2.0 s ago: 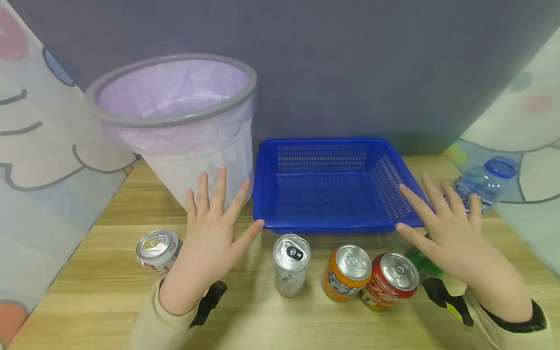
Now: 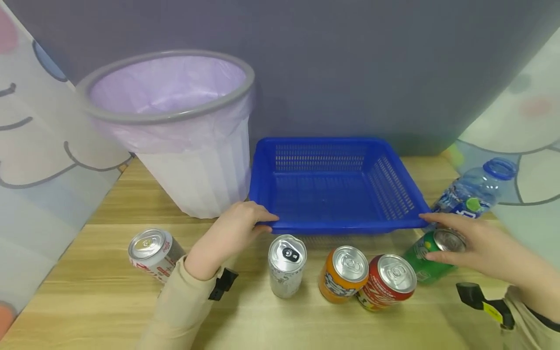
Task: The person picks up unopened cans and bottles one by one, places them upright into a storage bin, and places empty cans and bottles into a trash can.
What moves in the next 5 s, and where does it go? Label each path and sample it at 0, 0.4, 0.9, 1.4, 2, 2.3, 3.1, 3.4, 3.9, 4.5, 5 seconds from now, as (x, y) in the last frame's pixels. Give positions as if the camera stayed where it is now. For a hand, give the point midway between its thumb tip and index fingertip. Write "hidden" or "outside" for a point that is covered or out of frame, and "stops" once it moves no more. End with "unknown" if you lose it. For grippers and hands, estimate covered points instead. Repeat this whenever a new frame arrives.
green Sprite can: (433, 256) (433, 256) (436, 254) (434, 255) (434, 255) (432, 255) (439, 253) (441, 249) (448, 240) (449, 221) (421, 196)
right hand: (433, 241) (441, 244) (444, 249) (445, 255) (442, 256) (441, 256) (446, 254) (448, 249) (457, 238) (455, 217) (427, 191)

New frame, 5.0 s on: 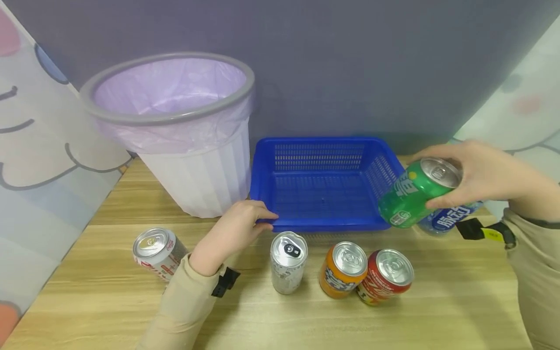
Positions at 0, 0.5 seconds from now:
green Sprite can: (419, 192) (389, 180)
right hand: (424, 188) (393, 175)

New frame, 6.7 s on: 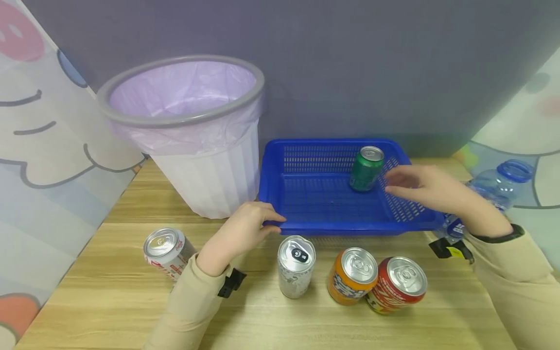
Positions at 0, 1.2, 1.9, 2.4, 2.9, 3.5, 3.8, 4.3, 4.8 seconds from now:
right hand: (390, 186) (394, 221) (397, 228) (403, 242) (403, 261) (412, 279) (410, 284) (405, 291) (399, 294)

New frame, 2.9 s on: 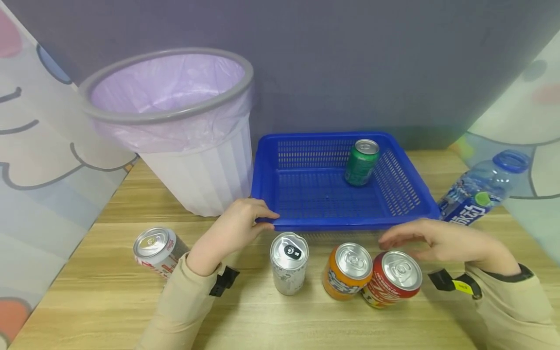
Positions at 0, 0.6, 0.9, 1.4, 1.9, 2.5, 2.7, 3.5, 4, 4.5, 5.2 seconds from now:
right hand: (400, 256) (409, 274) (407, 279) (402, 286) (396, 289) (395, 292) (395, 292) (393, 291) (392, 291) (392, 288) (397, 279)

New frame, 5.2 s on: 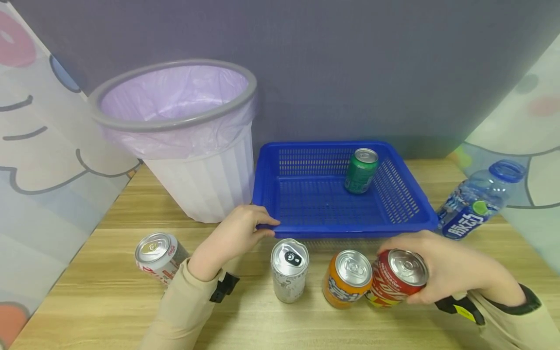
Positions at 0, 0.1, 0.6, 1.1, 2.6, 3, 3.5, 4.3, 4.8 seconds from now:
red Coca-Cola can: (396, 279) (396, 278) (399, 272) (398, 264) (407, 235) (409, 230) (406, 213) (398, 197) (389, 195)
right hand: (396, 286) (397, 284) (401, 279) (398, 271) (416, 234) (419, 224) (417, 204) (411, 185) (399, 185)

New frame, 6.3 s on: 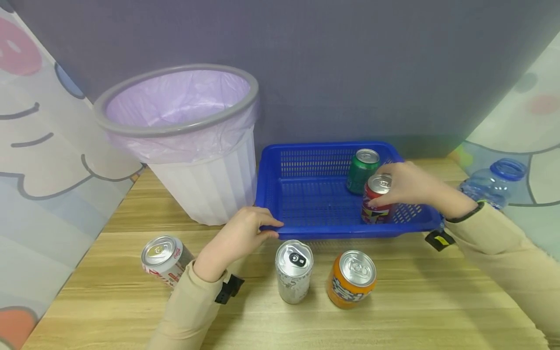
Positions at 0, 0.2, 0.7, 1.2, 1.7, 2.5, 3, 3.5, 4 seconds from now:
right hand: (375, 194) (376, 196) (376, 198) (379, 197) (377, 194) (373, 192) (375, 186) (381, 184) (384, 188)

